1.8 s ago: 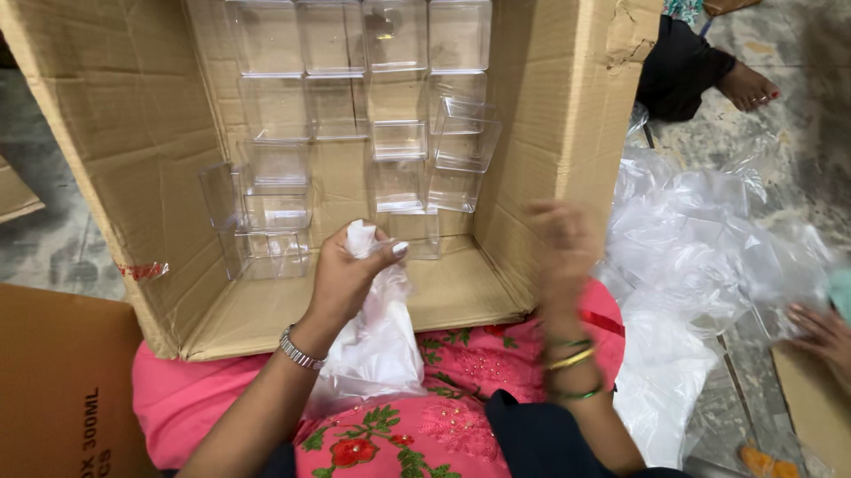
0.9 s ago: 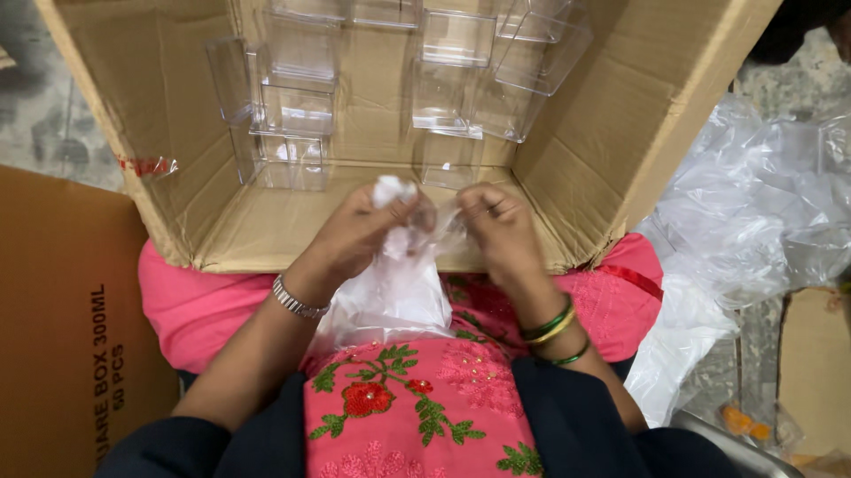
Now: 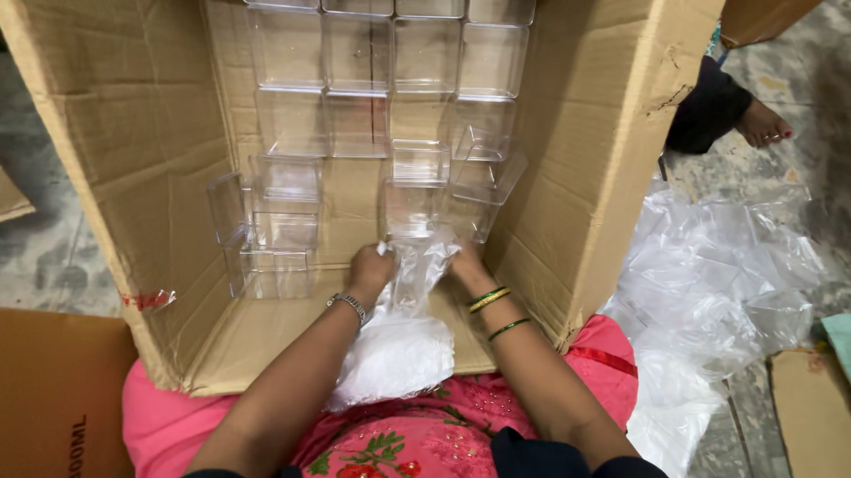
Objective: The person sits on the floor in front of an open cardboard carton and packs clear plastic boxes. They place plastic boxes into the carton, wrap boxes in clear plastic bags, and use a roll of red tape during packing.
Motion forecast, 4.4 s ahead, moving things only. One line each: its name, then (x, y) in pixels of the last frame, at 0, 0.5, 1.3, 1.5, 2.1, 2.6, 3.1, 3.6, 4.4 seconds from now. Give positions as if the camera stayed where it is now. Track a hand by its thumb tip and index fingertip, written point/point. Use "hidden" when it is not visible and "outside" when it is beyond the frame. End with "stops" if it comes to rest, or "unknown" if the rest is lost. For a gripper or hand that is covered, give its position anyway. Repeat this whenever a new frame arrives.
bunch of clear plastic bags: (396, 348) (378, 362) (359, 389) (360, 370) (359, 366) (334, 384) (348, 393) (351, 382) (378, 339)
clear plastic box: (415, 215) (420, 254) (440, 425) (659, 243) (690, 267) hidden hidden hidden hidden
clear plastic box: (420, 163) (420, 163) (420, 163) (420, 163) (420, 163) (420, 163) (420, 163) (420, 163) (418, 234)
left hand: (395, 242)/(389, 249) (390, 239)/(396, 246) (431, 280)/(421, 292) (410, 267)/(400, 259) (401, 273)/(391, 263) (378, 288)/(366, 281) (406, 303)/(404, 290) (379, 276)/(388, 289) (387, 225)/(383, 225)
right hand: (435, 235)/(433, 235) (459, 249)/(450, 249) (486, 363)/(446, 337) (682, 271)/(687, 258) (647, 232)/(659, 233) (438, 284)/(438, 280) (426, 295)/(427, 276) (473, 249)/(464, 259) (452, 219)/(442, 200)

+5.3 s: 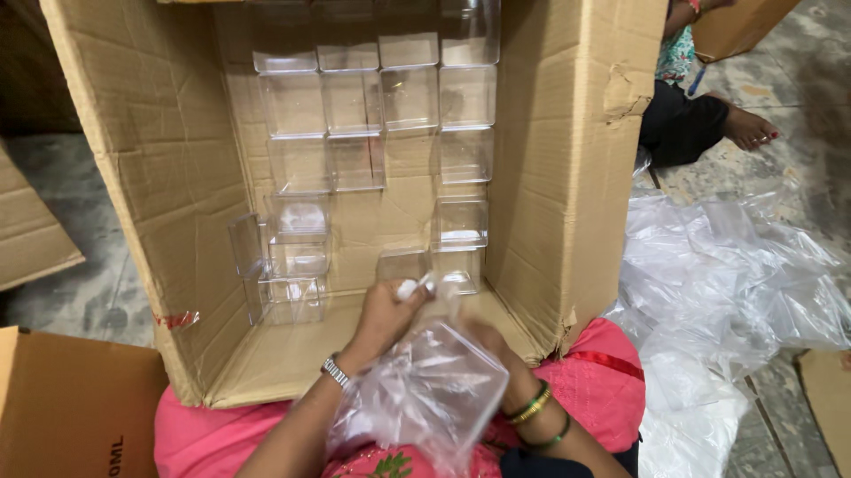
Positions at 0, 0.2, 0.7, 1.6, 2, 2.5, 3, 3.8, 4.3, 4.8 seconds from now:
bunch of clear plastic bags: (370, 398) (380, 387) (371, 373) (370, 394) (369, 405) (371, 407) (369, 385) (377, 377) (372, 396) (367, 413)
clear plastic box: (449, 378) (564, 286) (672, 264) (674, 261) hidden hidden hidden hidden hidden hidden
clear plastic box: (402, 268) (402, 268) (402, 268) (402, 268) (402, 268) (402, 268) (402, 268) (393, 289) (441, 328) (440, 360)
left hand: (427, 288)/(428, 299) (416, 287)/(412, 273) (371, 272)/(382, 268) (365, 296)/(357, 279) (372, 320)/(370, 310) (374, 312)/(377, 315) (358, 272)/(370, 273) (364, 268)/(361, 272) (375, 274)/(387, 265) (413, 284)/(409, 297)
right hand: (451, 323)/(424, 310) (602, 275)/(591, 258) (664, 287)/(683, 318) (417, 293)/(415, 283) (435, 318)/(433, 314) (449, 325)/(444, 334) (469, 263)/(453, 266) (427, 269)/(412, 253) (436, 290)/(424, 268) (423, 365)/(399, 339)

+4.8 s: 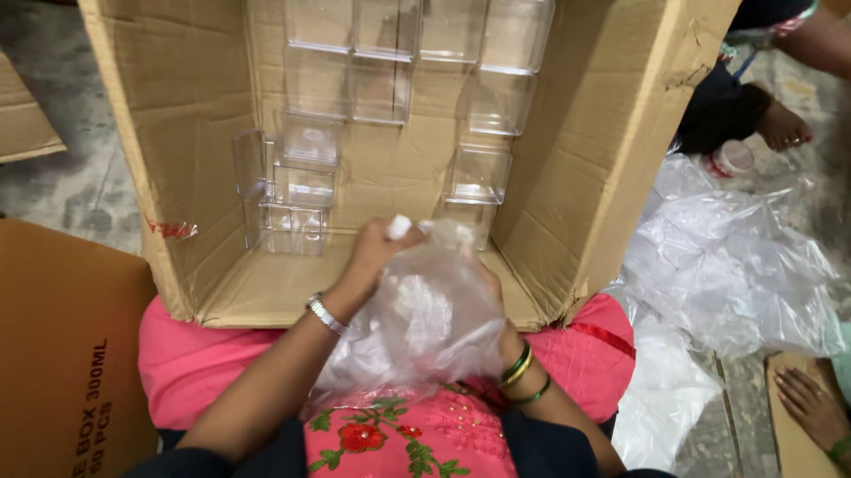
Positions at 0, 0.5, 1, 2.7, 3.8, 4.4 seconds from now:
bunch of clear plastic bags: (359, 352) (379, 339) (326, 286) hidden (369, 291) (394, 299)
clear plastic box: (441, 312) (742, 278) (737, 285) hidden hidden hidden
left hand: (422, 232)/(415, 244) (406, 252)/(406, 228) (312, 166)/(311, 151) unknown
right hand: (429, 314)/(407, 285) (740, 277)/(772, 280) (719, 211)/(743, 209) (403, 136)/(443, 93) (448, 229)/(497, 179) (449, 231)/(442, 238)

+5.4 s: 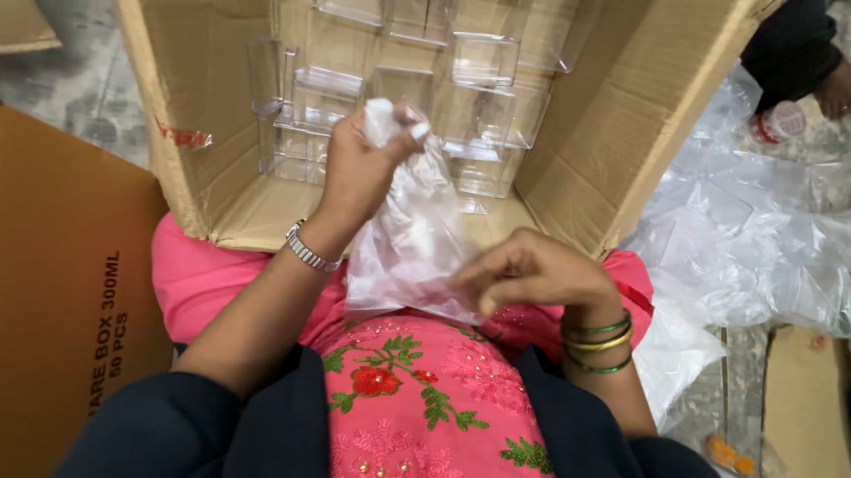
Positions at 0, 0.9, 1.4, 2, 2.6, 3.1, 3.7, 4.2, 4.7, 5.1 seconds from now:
bunch of clear plastic bags: (410, 232) (414, 267) (412, 236) (404, 242) (401, 282) (398, 268) (402, 259) (401, 250) (414, 246) (426, 249)
clear plastic box: (475, 122) (475, 122) (471, 115) (496, 121) (515, 267) (735, 287) hidden hidden hidden hidden
left hand: (421, 136)/(416, 129) (440, 163)/(448, 169) (439, 118)/(437, 113) (447, 118)/(448, 131) (469, 187)/(465, 186) (448, 171)/(448, 169) (439, 169)/(437, 149) (432, 165)/(429, 151) (445, 154)/(446, 155) (454, 162)/(455, 146)
right hand: (487, 268)/(473, 251) (539, 147)/(525, 154) (522, 119)/(533, 101) (513, 133)/(506, 121) (521, 246)/(524, 225) (732, 303)/(765, 307) (724, 214)/(735, 215) (486, 184)/(485, 170) (512, 174)/(493, 176) (538, 169)/(525, 169)

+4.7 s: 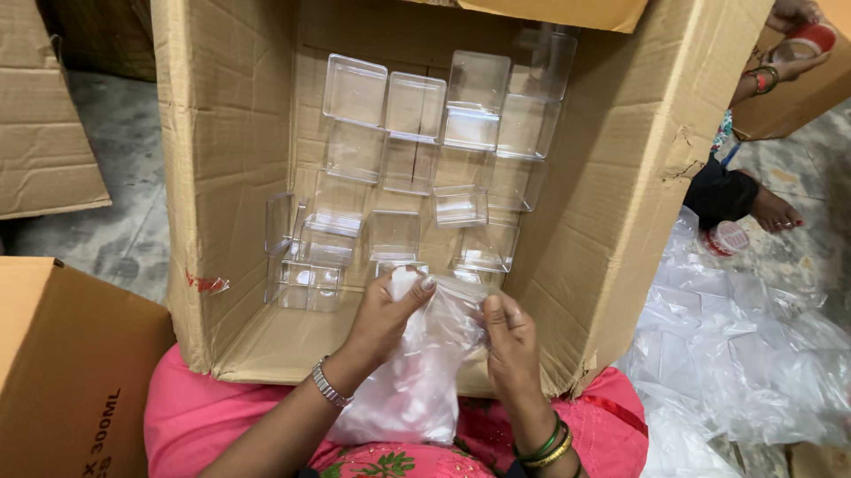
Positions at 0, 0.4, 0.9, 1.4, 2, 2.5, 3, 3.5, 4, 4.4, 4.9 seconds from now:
bunch of clear plastic bags: (406, 372) (417, 374) (421, 376) (417, 385) (412, 388) (399, 406) (377, 414) (408, 382) (410, 385) (384, 382) (393, 371)
clear plastic box: hidden hidden hidden hidden (451, 301) (466, 336) (471, 396) (715, 350) (732, 362) hidden hidden
left hand: (430, 286)/(432, 286) (440, 291)/(440, 277) (433, 275)/(436, 281) (435, 279)/(440, 288) (448, 303)/(440, 288) (437, 296)/(445, 299) (451, 307)/(453, 311) (440, 309)/(445, 273) (441, 308)/(449, 274) (389, 293)/(388, 291) (395, 278)/(395, 283)
right hand: (491, 300)/(475, 302) (514, 294)/(504, 295) (495, 300)/(480, 304) (546, 272)/(536, 270) (478, 297)/(465, 276) (492, 301)/(486, 276) (503, 347)/(481, 317) (717, 364)/(739, 372) (538, 318)/(527, 296) (440, 315)/(437, 313) (495, 296)/(488, 294)

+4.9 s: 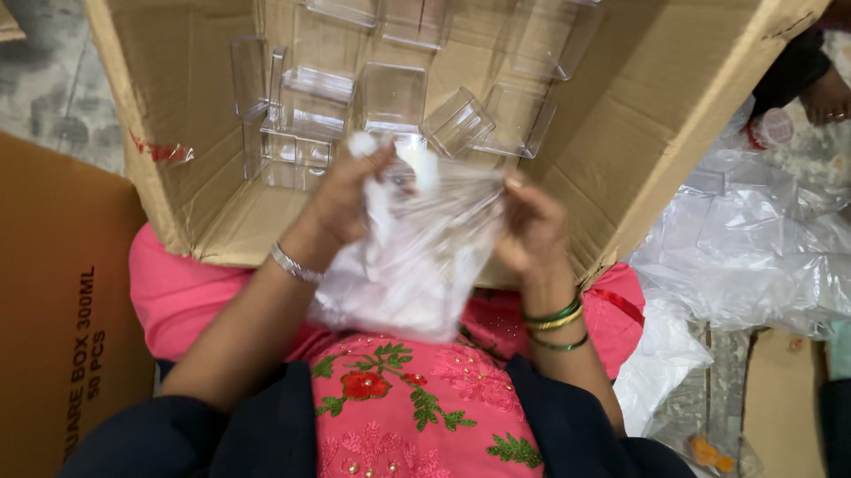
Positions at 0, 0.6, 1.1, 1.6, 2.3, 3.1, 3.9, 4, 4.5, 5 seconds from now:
bunch of clear plastic bags: (396, 259) (399, 241) (415, 259) (394, 277) (384, 294) (394, 293) (393, 304) (393, 306) (390, 329) (382, 380)
clear plastic box: (457, 122) (462, 132) (487, 190) (674, 281) hidden hidden hidden hidden hidden hidden
roll of red tape: hidden outside outside outside (820, 84) (504, 196) (492, 222) (489, 225) (482, 236) (481, 302)
left hand: (399, 155)/(399, 162) (446, 116)/(436, 118) (473, 138)/(477, 149) (469, 195)/(467, 186) (440, 213)/(446, 205) (466, 230)/(468, 204) (469, 224)/(454, 217) (469, 226)/(455, 217) (456, 245)/(445, 222) (451, 306)/(446, 273)
right hand: (515, 183)/(507, 180) (478, 135)/(475, 125) (497, 140)/(483, 148) (741, 248)/(691, 265) outside (516, 169)/(514, 153) (506, 191)/(514, 168) (508, 195)/(513, 172) (505, 251)/(525, 168) (455, 337)/(528, 230)

